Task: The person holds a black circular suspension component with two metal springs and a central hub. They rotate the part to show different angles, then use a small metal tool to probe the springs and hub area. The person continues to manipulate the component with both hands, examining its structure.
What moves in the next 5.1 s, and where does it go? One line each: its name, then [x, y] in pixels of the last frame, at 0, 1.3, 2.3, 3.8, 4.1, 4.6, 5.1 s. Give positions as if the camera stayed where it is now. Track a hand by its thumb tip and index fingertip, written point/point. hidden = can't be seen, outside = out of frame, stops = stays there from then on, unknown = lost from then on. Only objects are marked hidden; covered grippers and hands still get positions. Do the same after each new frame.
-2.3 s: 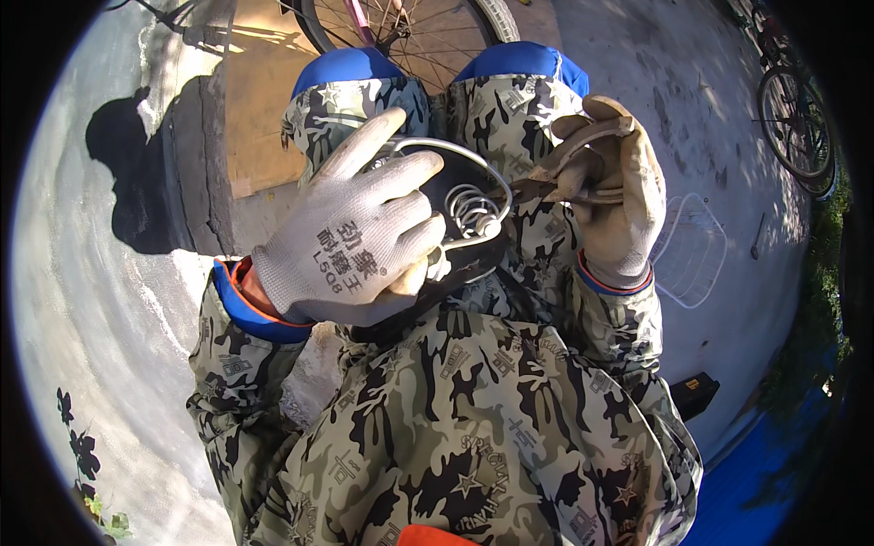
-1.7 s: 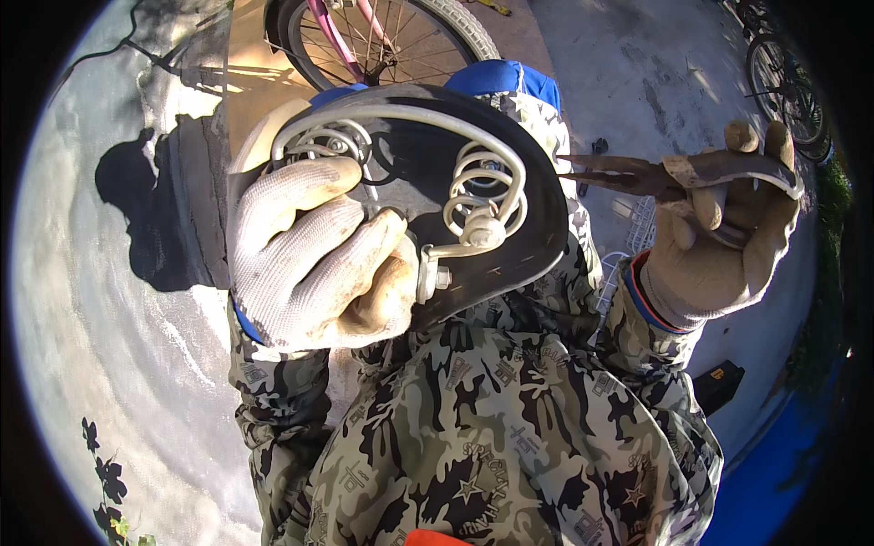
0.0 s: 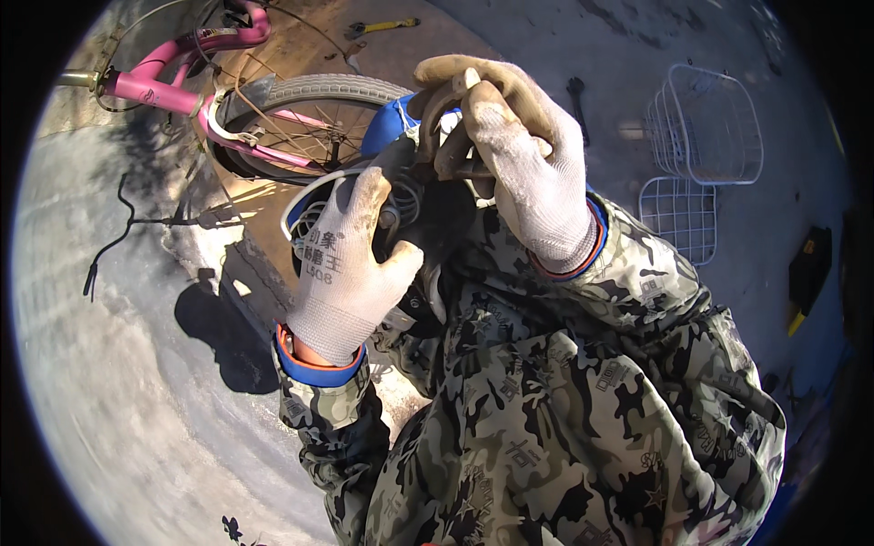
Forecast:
black bicycle saddle with metal springs: [382, 232] [381, 244] stops
rusty long-nose pliers: [440, 147] [383, 128] [459, 170] [416, 147] [343, 123] [466, 87] [503, 102]
left hand: [401, 240]/[382, 163] [405, 227]/[344, 146] [398, 235]/[350, 137] [405, 246]/[356, 169] [406, 233]/[344, 149] [407, 245]/[375, 150] [394, 238]/[366, 160]
right hand: [476, 83]/[428, 70] [359, 65]/[328, 76] [538, 110]/[472, 76] [417, 73]/[389, 61] [309, 76]/[294, 89] outside [581, 48]/[531, 36]

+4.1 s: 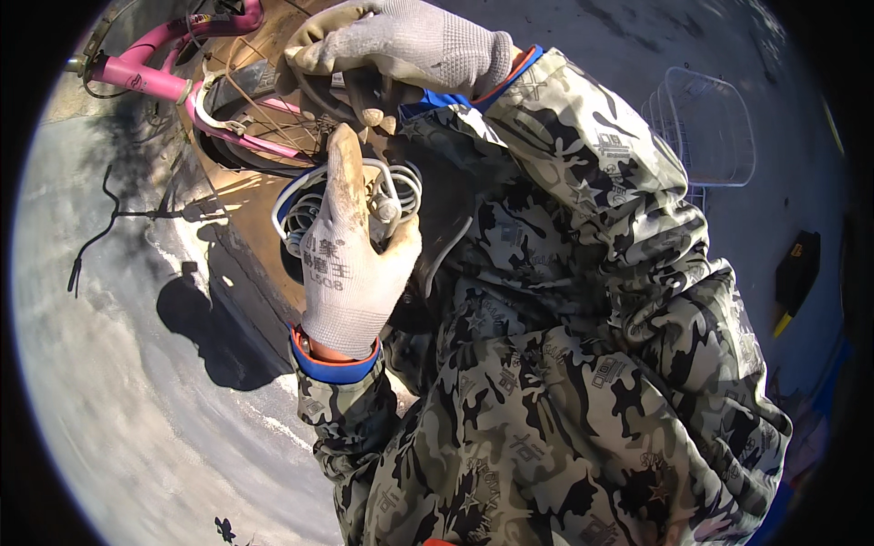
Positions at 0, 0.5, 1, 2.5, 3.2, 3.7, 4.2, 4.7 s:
rusty long-nose pliers: [341, 104] [474, 70] [508, 88] [474, 134] [407, 113] [443, 126] [393, 112] [478, 37]
left hand: [402, 218]/[343, 129] [403, 230]/[377, 130] [390, 222]/[365, 142] [391, 235]/[375, 136] [396, 233]/[363, 158] [401, 228]/[358, 146] [401, 220]/[354, 126] [408, 218]/[377, 121]
right hand: [310, 54]/[292, 68] outside [587, 40]/[536, 25] [560, 85]/[499, 35] [414, 45]/[371, 50] [467, 23]/[422, 21] [386, 40]/[354, 54] outside

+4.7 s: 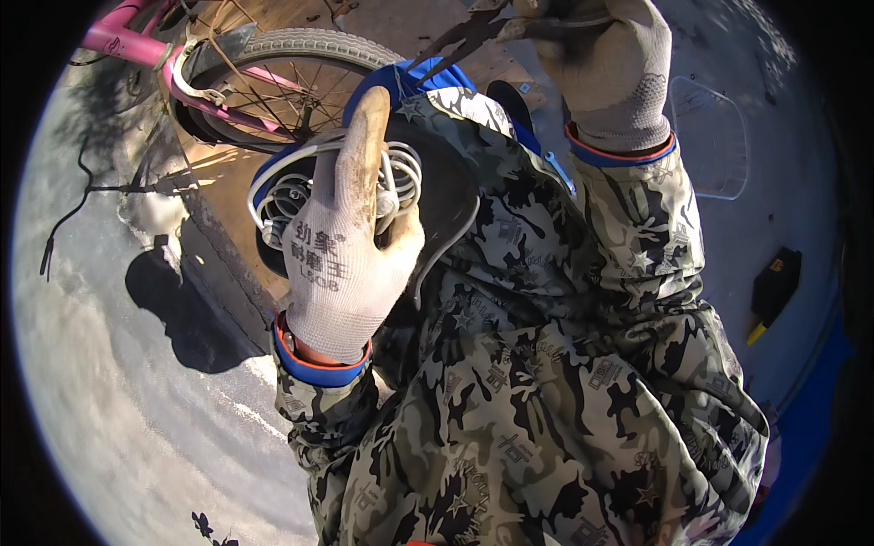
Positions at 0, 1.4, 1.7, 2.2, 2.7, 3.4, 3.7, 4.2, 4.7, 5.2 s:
black bicycle saddle with metal springs: [369, 218] [357, 217] [355, 212] [345, 215] [319, 234] [326, 228] [308, 241] [287, 246] [284, 238] [299, 234]
rusty long-nose pliers: [498, 22] [432, 106] [353, 81] [466, 136] [416, 117] [470, 139] [500, 159] [475, 129] [409, 93] [428, 130]
left hand: [401, 203]/[382, 96] [406, 211]/[359, 105] [398, 203]/[345, 103] [402, 224]/[358, 114] [312, 225]/[221, 206] [320, 227]/[236, 191] [319, 227]/[237, 190] [312, 240]/[236, 200] [320, 248]/[234, 204] [322, 244]/[238, 202]
right hand: outside [496, 21]/[430, 13] outside/[301, 24] [589, 72]/[504, 21] [482, 18]/[413, 12] [580, 79]/[515, 13] [610, 166]/[585, 49] [581, 30]/outside outside [530, 5]/outside

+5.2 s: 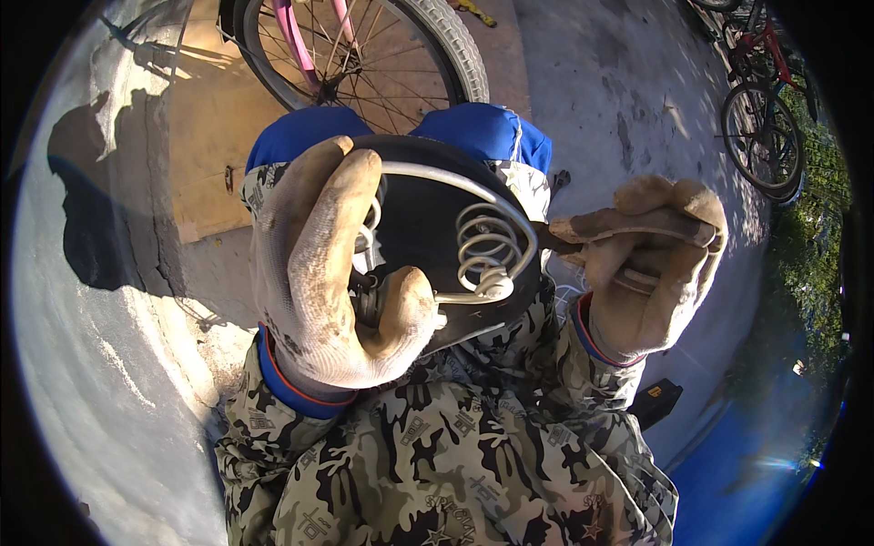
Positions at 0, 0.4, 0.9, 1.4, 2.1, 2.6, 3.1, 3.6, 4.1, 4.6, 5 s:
rusty long-nose pliers: [590, 239] [504, 137] [590, 260] [543, 149] [593, 259] [595, 241] [541, 148] [598, 245] [536, 148] [600, 219] [595, 247]
left hand: [427, 267]/[355, 152] [417, 254]/[352, 142] [427, 259]/[354, 145] [425, 262]/[353, 148] [440, 275]/[361, 153] [428, 265]/[364, 154] [429, 272]/[351, 154] [431, 268]/[365, 150] [405, 249]/[357, 150] [422, 259]/[365, 147] [425, 261]/[364, 151]
right hand: [717, 254]/[680, 161] [570, 20]/[480, 36] [696, 294]/[689, 208] [640, 55]/[523, 39] [695, 286]/[688, 196] [715, 277]/[687, 182] [655, 42]/[531, 25] [721, 277]/[697, 175] [616, 49]/[528, 45] [733, 217]/[681, 121] [720, 277]/[693, 184]

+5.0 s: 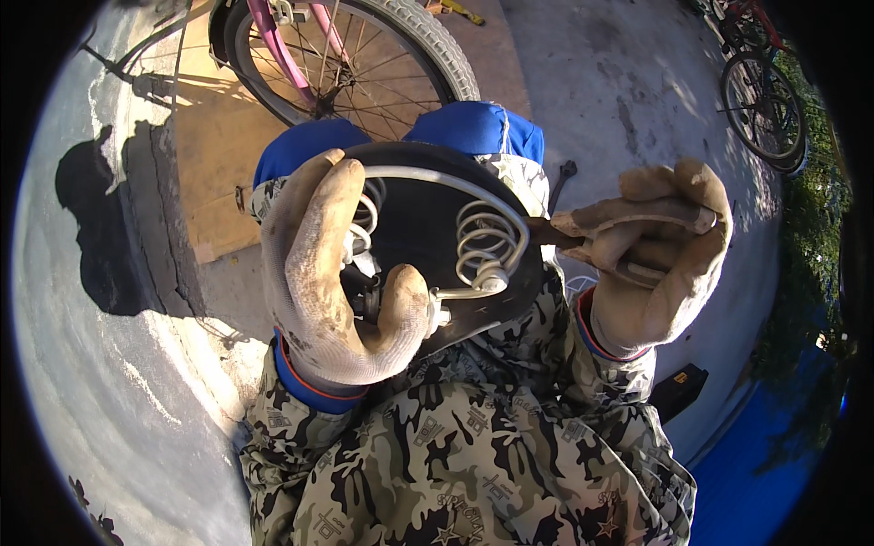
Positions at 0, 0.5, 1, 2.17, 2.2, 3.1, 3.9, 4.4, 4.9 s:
rusty long-nose pliers: [590, 232] [505, 139] [603, 241] [589, 186] [589, 193] [564, 180] [494, 132] [444, 142] [343, 101]
left hand: [414, 261]/[342, 162] [404, 256]/[335, 162] [422, 270]/[340, 164] [432, 277]/[338, 166] [432, 276]/[339, 166] [408, 269]/[340, 177] [405, 271]/[323, 175] [397, 258]/[312, 173] [396, 251]/[316, 159]
right hand: [724, 251]/[686, 155] [571, 8]/[486, 21] [736, 277]/[700, 166] [725, 135]/[619, 59] [727, 156]/[630, 74] [701, 88]/[585, 41] [667, 75]/[585, 22] [605, 126]/[524, 39] [316, 24]/[283, 37]

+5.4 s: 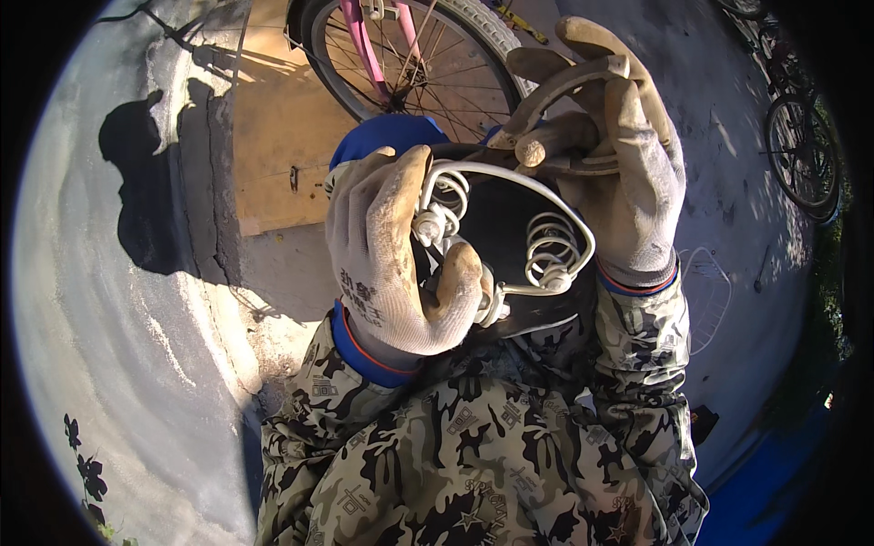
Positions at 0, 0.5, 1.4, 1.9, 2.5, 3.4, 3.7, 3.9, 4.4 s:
black bicycle saddle with metal springs: [478, 246] [488, 258] [485, 254] [485, 254] [485, 254] [485, 254] [485, 254] [485, 254] [458, 228]
rusty long-nose pliers: [530, 139] [550, 162] [299, 68] [311, 80] [310, 43] [607, 88] [621, 141] [640, 171] [669, 183]
left hand: [464, 247]/[415, 154] [448, 234]/[438, 154] [348, 93]/[383, 65] [338, 103]/[345, 76] [288, 31]/outside [531, 97]/[542, 70] [618, 189]/[618, 83] [574, 207]/[607, 156] [420, 172]/[391, 82]
right hand: [642, 77]/[573, 26] [629, 145]/[585, 66] [312, 74]/[300, 38] [370, 37]/outside [450, 127]/[458, 36] [655, 188]/[679, 36] [709, 186]/[680, 50] [722, 217]/[687, 89] [767, 224]/[731, 135]

